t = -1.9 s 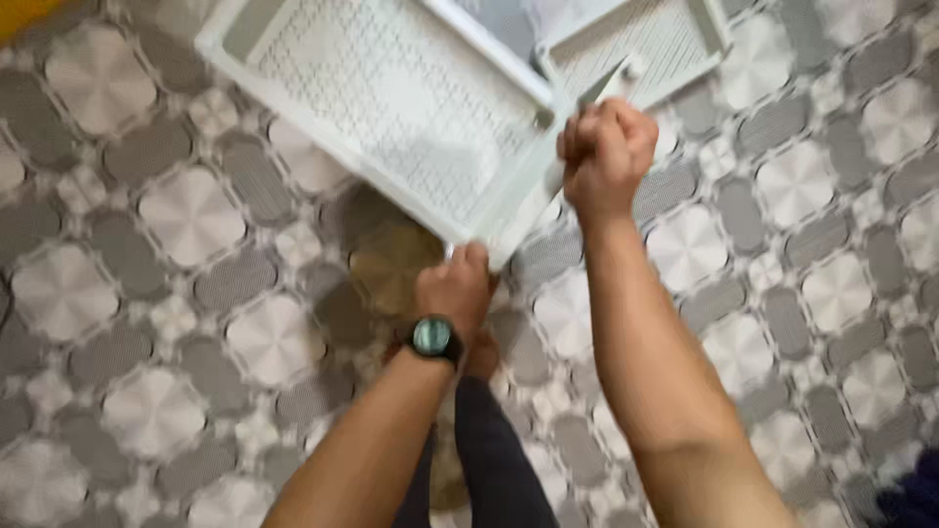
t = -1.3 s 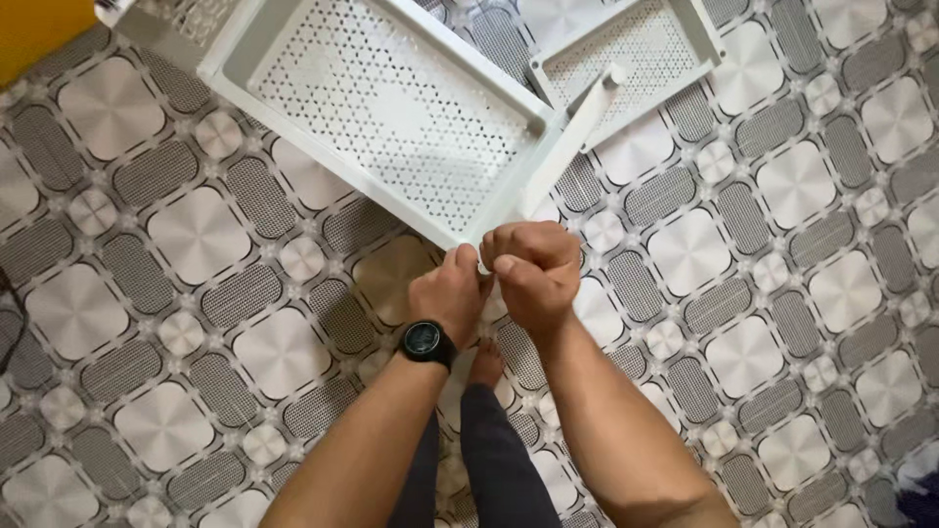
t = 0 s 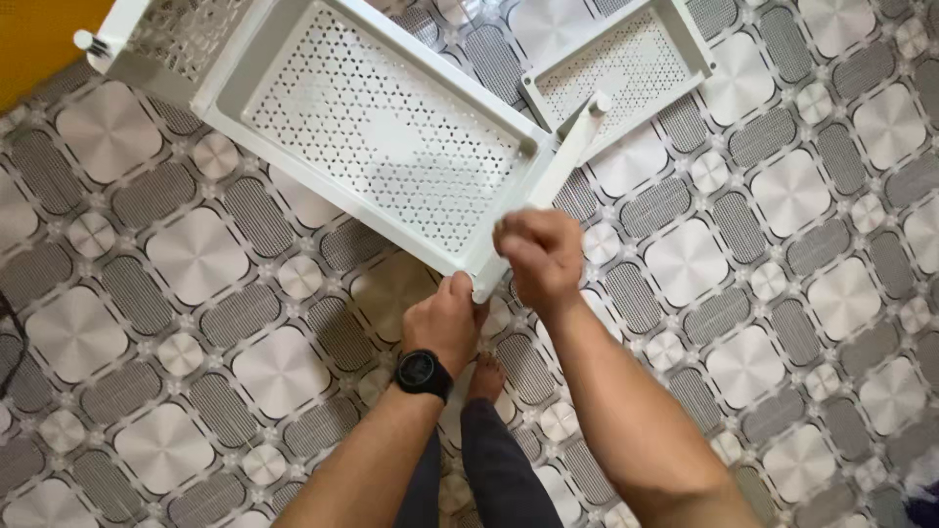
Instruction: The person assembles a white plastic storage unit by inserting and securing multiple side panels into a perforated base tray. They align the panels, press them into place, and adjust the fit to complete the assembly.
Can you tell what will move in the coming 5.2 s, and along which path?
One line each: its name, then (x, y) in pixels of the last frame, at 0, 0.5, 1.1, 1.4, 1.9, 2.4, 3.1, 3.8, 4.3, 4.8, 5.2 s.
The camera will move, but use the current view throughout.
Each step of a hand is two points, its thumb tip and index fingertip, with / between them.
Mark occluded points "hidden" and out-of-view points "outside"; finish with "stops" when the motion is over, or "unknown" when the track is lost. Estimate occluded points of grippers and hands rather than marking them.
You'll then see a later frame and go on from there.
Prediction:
white plastic storage rack with perforated tray and side panels: (379, 132) (376, 131) (375, 205) (422, 261) (490, 258) (516, 290) (536, 278) (516, 282) (513, 292) (515, 307) (516, 310)
left hand: (484, 296)/(464, 287) (431, 289)/(416, 224) (509, 269)/(478, 254) (517, 235)/(501, 224) (429, 300)/(384, 241) (398, 234)/(388, 241) (432, 251)/(397, 226) (421, 253)/(371, 263) (455, 264)/(431, 214) (449, 254)/(430, 220) (457, 258)/(429, 212)
right hand: (505, 243)/(529, 258) (500, 298)/(529, 272) (456, 342)/(486, 306) (479, 301)/(531, 267) (573, 249)/(579, 186) (524, 229)/(516, 186) (455, 243)/(440, 203) (465, 234)/(444, 188) (464, 230)/(452, 183) (483, 220)/(472, 185) (480, 218)/(474, 180)

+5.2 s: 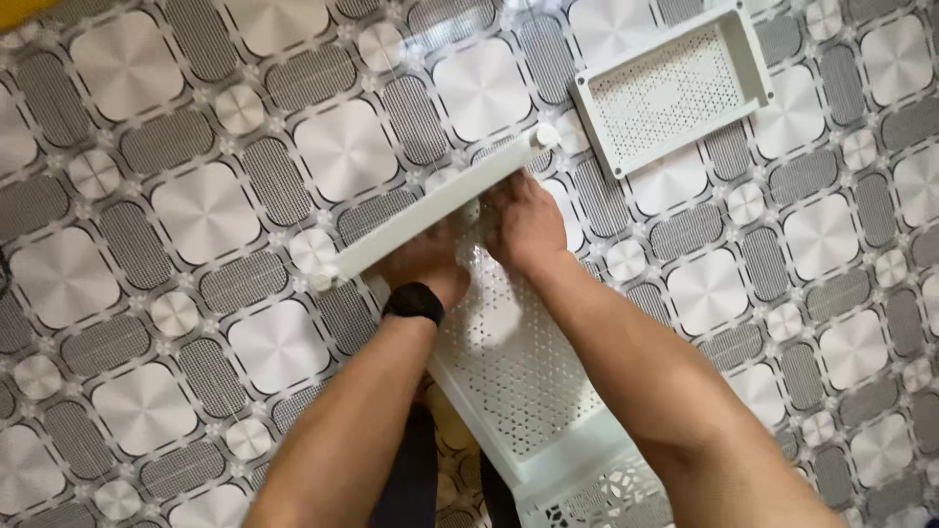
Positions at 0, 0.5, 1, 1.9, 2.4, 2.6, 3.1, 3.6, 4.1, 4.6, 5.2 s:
white plastic storage rack with perforated tray and side panels: (514, 334) (505, 332) (506, 325) (518, 307) (526, 300) (514, 305) (508, 305) (503, 305) (500, 316) (514, 320) (495, 316)
left hand: (457, 267)/(433, 209) (460, 278)/(436, 227) (452, 280)/(432, 228) (451, 281)/(439, 225) (448, 292)/(433, 222) (438, 297)/(432, 236) (443, 302)/(424, 258) (424, 293)/(419, 256) (420, 287)/(398, 225) (435, 279)/(404, 221) (426, 261)/(406, 212)
right hand: (490, 226)/(490, 182) (473, 226)/(482, 188) (464, 229)/(469, 193) (448, 245)/(437, 204) (443, 243)/(431, 200) (440, 241)/(440, 210) (456, 228)/(456, 189) (488, 212)/(490, 159) (461, 229)/(469, 175) (444, 260)/(442, 195) (452, 226)/(467, 176)

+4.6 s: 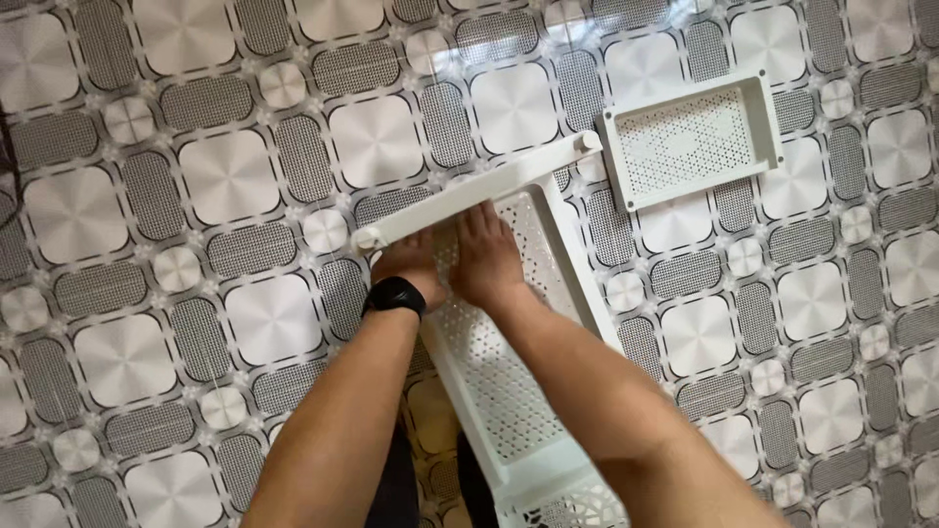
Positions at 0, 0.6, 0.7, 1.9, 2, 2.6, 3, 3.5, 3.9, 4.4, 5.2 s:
white plastic storage rack with perforated tray and side panels: (509, 330) (491, 323) (493, 323) (492, 319) (491, 322) (517, 314) (518, 309) (507, 310) (500, 314) (490, 313) (498, 314)
left hand: (439, 278)/(420, 216) (434, 258)/(423, 208) (433, 262)/(424, 208) (440, 272)/(433, 229) (443, 265)/(439, 224) (441, 254)/(443, 234) (442, 250)/(441, 225) (437, 246)/(440, 221) (437, 251)/(438, 223) (429, 252)/(436, 222) (424, 256)/(428, 234)
right hand: (453, 260)/(462, 197) (465, 229)/(488, 185) (483, 221)/(500, 175) (454, 243)/(447, 197) (450, 243)/(451, 206) (447, 230)/(449, 197) (454, 235)/(449, 202) (453, 235)/(459, 197) (459, 222)/(463, 188) (465, 224)/(474, 185) (479, 216)/(490, 176)

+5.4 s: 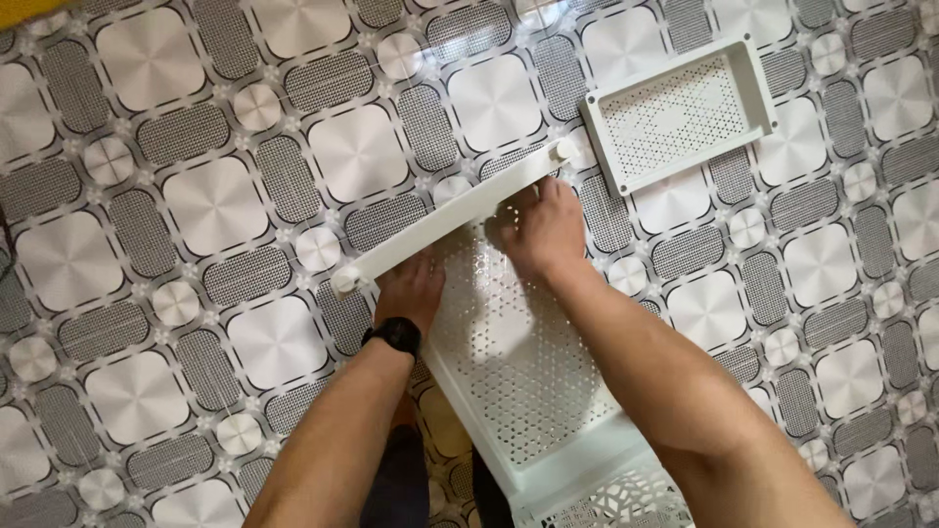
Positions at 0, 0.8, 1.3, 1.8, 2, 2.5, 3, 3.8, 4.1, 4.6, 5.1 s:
white plastic storage rack with perforated tray and side panels: (514, 337) (515, 336) (525, 319) (524, 316) (517, 314) (495, 325) (496, 321) (499, 334) (499, 332) (504, 326) (501, 318)
left hand: (431, 284)/(432, 262) (437, 274)/(437, 247) (433, 269)/(428, 238) (432, 275)/(432, 260) (468, 324)/(463, 280) (427, 214)/(396, 206) (428, 210)/(395, 203) (458, 210)/(426, 188) (462, 210)/(428, 189) (460, 213)/(432, 190) (399, 218)/(393, 207)
right hand: (496, 230)/(510, 195) (462, 253)/(463, 214) (447, 251)/(448, 216) (489, 235)/(482, 225) (599, 156)/(592, 177) (573, 30)/(573, 79) (564, 58)/(564, 83) (480, 115)/(496, 139) (474, 119)/(502, 143) (450, 125)/(467, 148) (417, 147)/(448, 168)

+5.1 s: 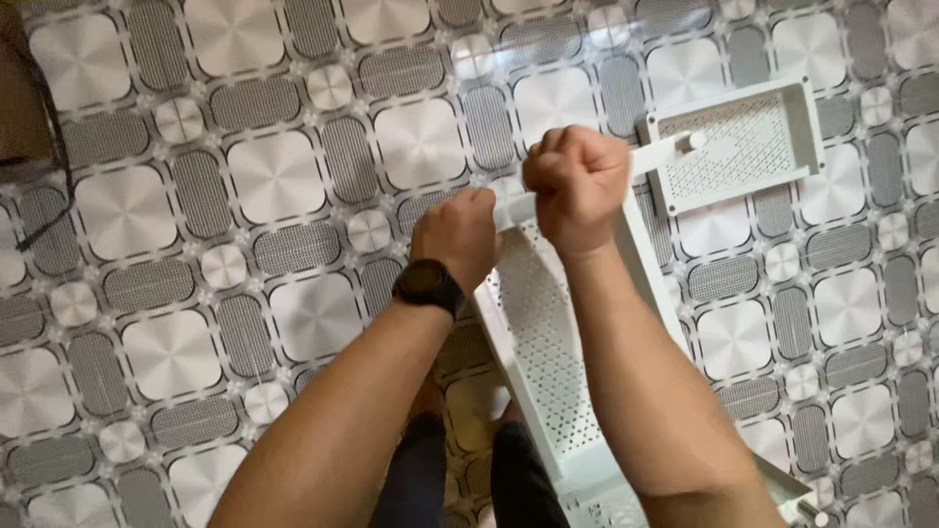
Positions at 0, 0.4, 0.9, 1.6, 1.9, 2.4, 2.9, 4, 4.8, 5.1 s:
left hand: (488, 226)/(484, 214) (482, 222)/(481, 219) (479, 216)/(479, 211) (489, 224)/(487, 192) (485, 225)/(488, 191) (496, 225)/(486, 214) (490, 219)/(482, 215) (479, 221)/(475, 201) (467, 222)/(474, 202) (466, 223)/(474, 203)
right hand: (534, 163)/(557, 185) (525, 166)/(552, 182) (724, 61)/(736, 94) (660, 90)/(673, 114) (595, 127)/(620, 156) (464, 222)/(495, 231) (477, 202)/(500, 215) (632, 95)/(631, 126) (578, 122)/(590, 146) (710, 74)/(708, 100)

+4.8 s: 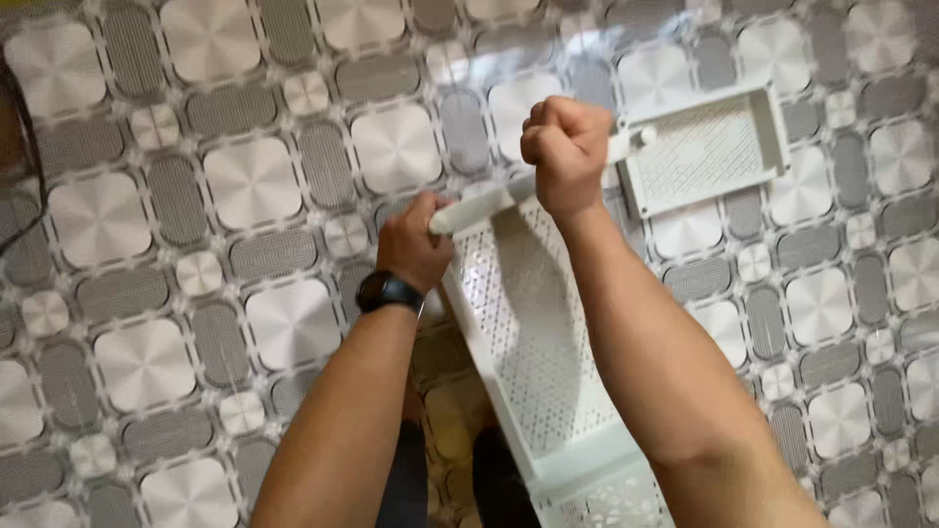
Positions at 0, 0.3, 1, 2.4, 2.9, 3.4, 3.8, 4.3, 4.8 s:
white plastic storage rack with perforated tray and side panels: (543, 326) (548, 319) (551, 327) (545, 337) (542, 341) (544, 332) (533, 336) (532, 332) (525, 335)
left hand: (444, 220)/(451, 200) (443, 221)/(451, 200) (449, 219)/(454, 204) (446, 217)/(449, 209) (440, 233)/(446, 215) (429, 232)/(440, 211) (421, 233)/(432, 214) stops
right hand: (549, 119)/(562, 144) (680, 71)/(678, 98) (493, 155)/(516, 175) (493, 169)/(509, 185) (578, 133)/(589, 155) (650, 92)/(656, 118) (566, 130)/(559, 147) (451, 200)/(471, 210) (520, 144)/(544, 166)

